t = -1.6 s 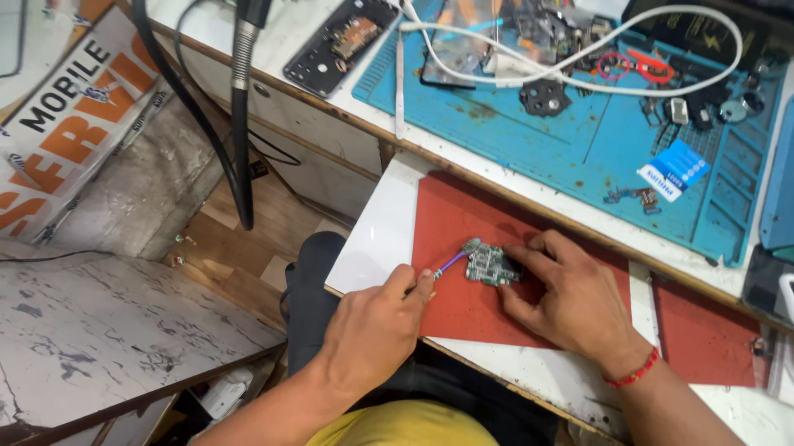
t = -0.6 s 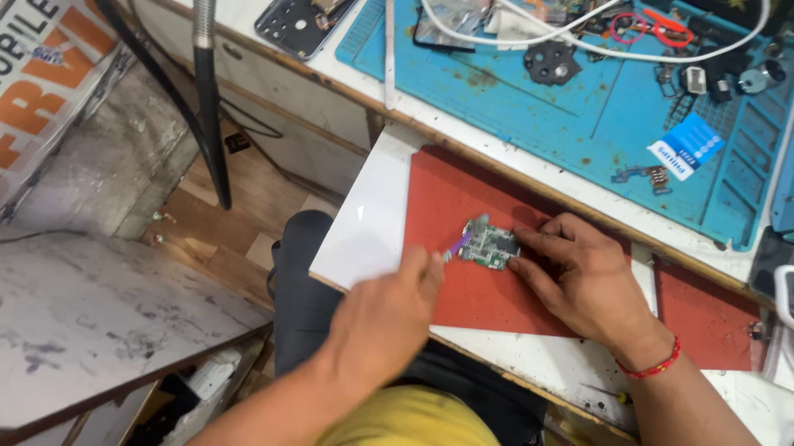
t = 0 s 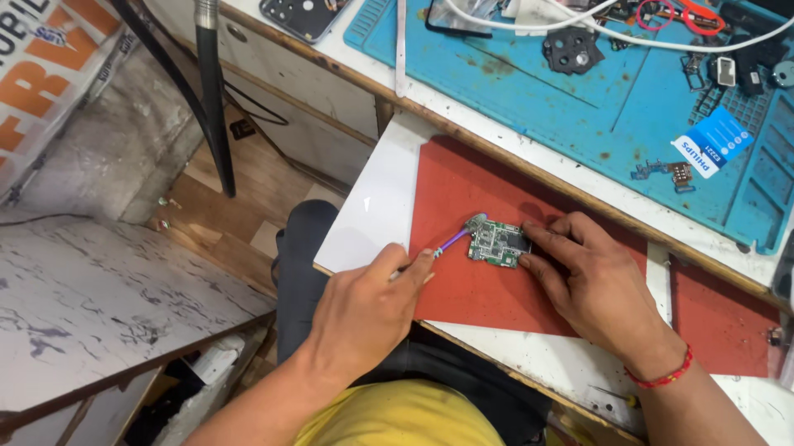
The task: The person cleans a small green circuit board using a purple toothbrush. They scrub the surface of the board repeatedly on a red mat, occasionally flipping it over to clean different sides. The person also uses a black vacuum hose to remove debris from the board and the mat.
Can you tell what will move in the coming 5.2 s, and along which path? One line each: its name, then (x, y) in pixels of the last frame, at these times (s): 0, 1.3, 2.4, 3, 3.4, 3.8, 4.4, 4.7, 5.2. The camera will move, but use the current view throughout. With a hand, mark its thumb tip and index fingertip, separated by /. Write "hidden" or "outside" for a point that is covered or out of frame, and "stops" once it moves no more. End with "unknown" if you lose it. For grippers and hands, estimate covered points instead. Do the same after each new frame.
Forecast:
purple toothbrush: (435, 254) (446, 249) (451, 247) (475, 276) (447, 253) (442, 245) (466, 271) (476, 274) (484, 277)
left hand: (426, 280)/(432, 254) (436, 272)/(442, 258) (444, 277)/(448, 263) (445, 286)/(456, 265) (433, 279)/(445, 260) (433, 275)/(442, 259) (444, 285)/(449, 276) (455, 294)/(464, 276) (459, 308)/(468, 275)

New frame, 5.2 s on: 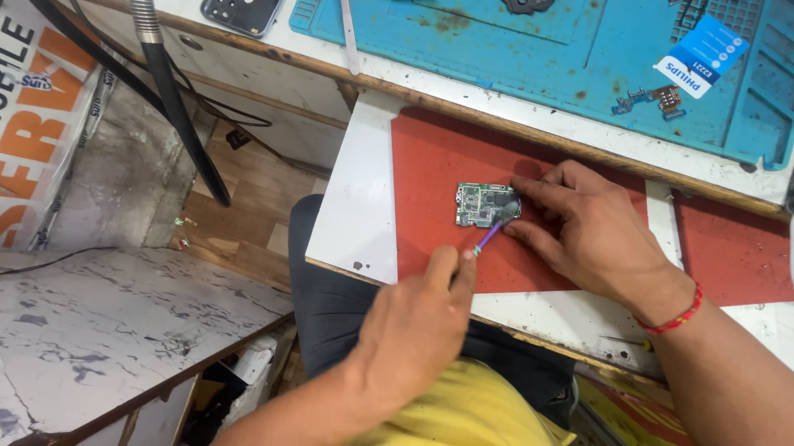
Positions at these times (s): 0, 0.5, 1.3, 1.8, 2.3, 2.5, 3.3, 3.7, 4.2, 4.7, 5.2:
purple toothbrush: (475, 251) (468, 229) (450, 224) (443, 234) (454, 258) (442, 246) (424, 230) (426, 233) (420, 224) (429, 233) (436, 233)
left hand: (454, 286)/(459, 252) (449, 277)/(447, 244) (438, 272)/(447, 242) (423, 276)/(434, 239) (423, 280)/(439, 251) (418, 270)/(431, 244) (413, 267)/(427, 240) (410, 271)/(425, 243) (401, 260)/(418, 235) (413, 266)/(428, 240) (420, 270)/(435, 239)

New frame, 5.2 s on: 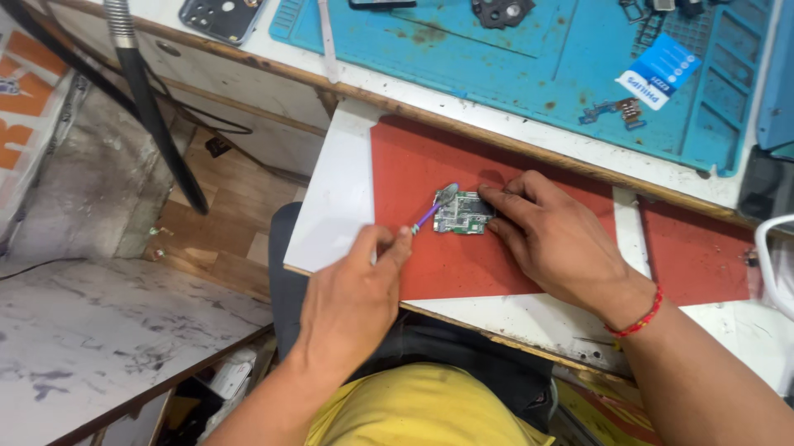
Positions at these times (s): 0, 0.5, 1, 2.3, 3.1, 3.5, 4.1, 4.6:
purple toothbrush: (413, 230) (409, 231) (423, 257) (396, 227) (410, 252) (411, 249) (560, 222) (471, 243)
small green circuit board: (463, 212) (459, 212) (454, 212) (451, 212) (446, 212) (441, 221) (441, 221) (460, 220)
left hand: (397, 268)/(412, 237) (386, 266)/(400, 238) (384, 275)/(405, 249) (383, 264)/(399, 241) (379, 272)/(395, 238) (400, 278)/(410, 250) (441, 260)/(428, 225) (467, 249)/(437, 210)
right hand: (491, 228)/(482, 192) (490, 226)/(480, 191) (487, 227)/(478, 191) (485, 228)/(475, 193) (484, 228)/(473, 191) (471, 236)/(467, 206) (562, 239)/(557, 220) (521, 287)/(492, 223)

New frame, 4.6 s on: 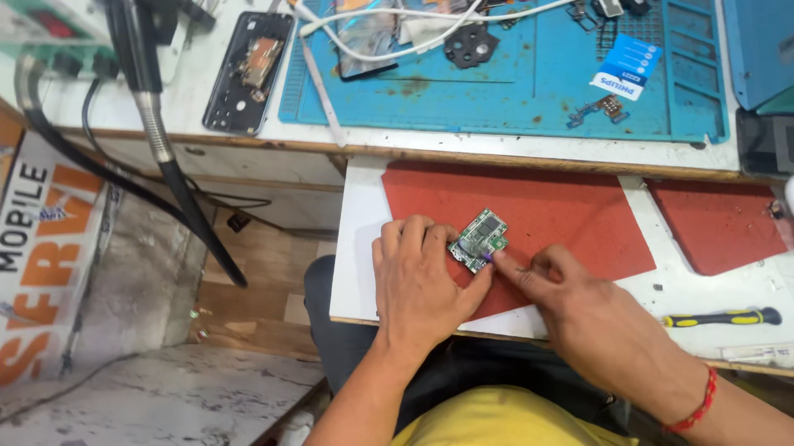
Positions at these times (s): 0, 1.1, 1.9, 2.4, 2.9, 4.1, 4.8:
purple toothbrush: (493, 258) (501, 233) (496, 237) (493, 236) (478, 252) (488, 241) (493, 236)
left hand: (491, 265)/(454, 236) (489, 265)/(454, 233) (471, 268)/(441, 236) (466, 263)/(437, 231) (469, 268)/(436, 230) (459, 268)/(440, 221) (459, 265)/(439, 223)
right hand: (551, 289)/(508, 234) (560, 285)/(511, 226) (554, 276)/(503, 233) (554, 276)/(506, 233) (536, 266)/(490, 234) (540, 280)/(500, 228) (544, 283)/(502, 233)

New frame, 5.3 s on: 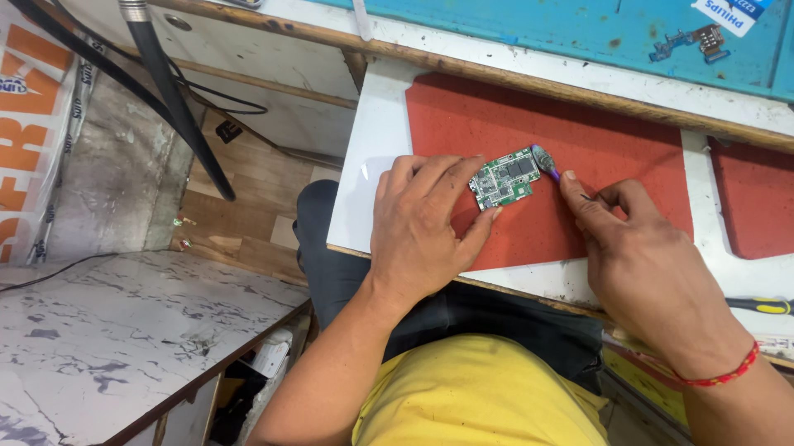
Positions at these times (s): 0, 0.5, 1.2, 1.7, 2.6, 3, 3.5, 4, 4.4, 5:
purple toothbrush: (557, 177) (548, 176) (542, 169) (522, 192) (514, 188) (512, 181) (512, 185) (519, 188) (611, 192) (632, 176)
small green circuit board: (505, 178) (508, 180) (505, 180) (507, 178) (503, 179) (502, 180) (501, 181) (505, 180) (515, 186) (522, 197)
black hot air gun with hose: (133, 10) (133, 10) (133, 10) (133, 10) (133, 10) (133, 10) (133, 10) (133, 10) (133, 10) outside
left hand: (492, 213)/(480, 161) (494, 215)/(482, 163) (495, 213)/(481, 162) (494, 212)/(479, 161) (493, 214)/(463, 167) (497, 212)/(461, 165) (492, 213)/(466, 170) (496, 214)/(467, 166) (498, 222)/(474, 173) outside
right hand: (599, 232)/(567, 179) (587, 237)/(549, 179) (581, 231)/(546, 176) (580, 244)/(537, 185) (567, 247)/(526, 189) (570, 225)/(528, 171) (564, 232)/(523, 182) (576, 230)/(533, 178) (633, 217)/(616, 168) (626, 193)/(644, 160)

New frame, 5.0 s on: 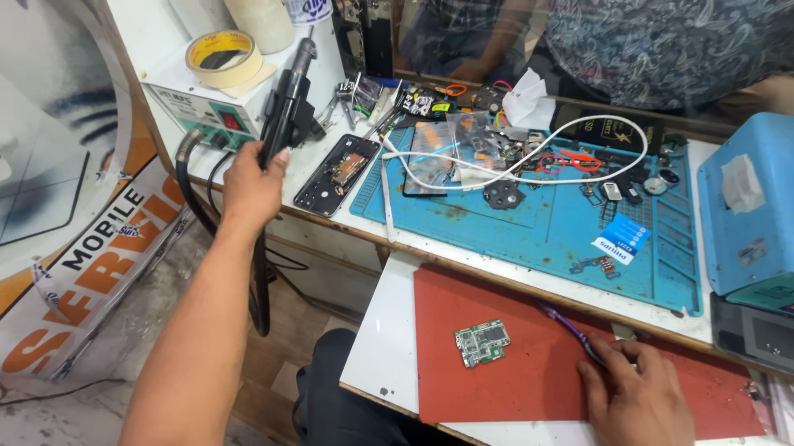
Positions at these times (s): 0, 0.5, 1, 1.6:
purple toothbrush: (591, 352) (622, 369) stops
black hot air gun with hose: (284, 109) (461, 304) (454, 316) (399, 329)
left hand: (283, 150)/(266, 142) (412, 314)/(408, 276) (471, 362)/(454, 320) (432, 319)/(437, 315)
right hand: (587, 365)/(597, 340) (550, 382)/(588, 324) (494, 362)/(518, 346) (518, 357)/(498, 317)

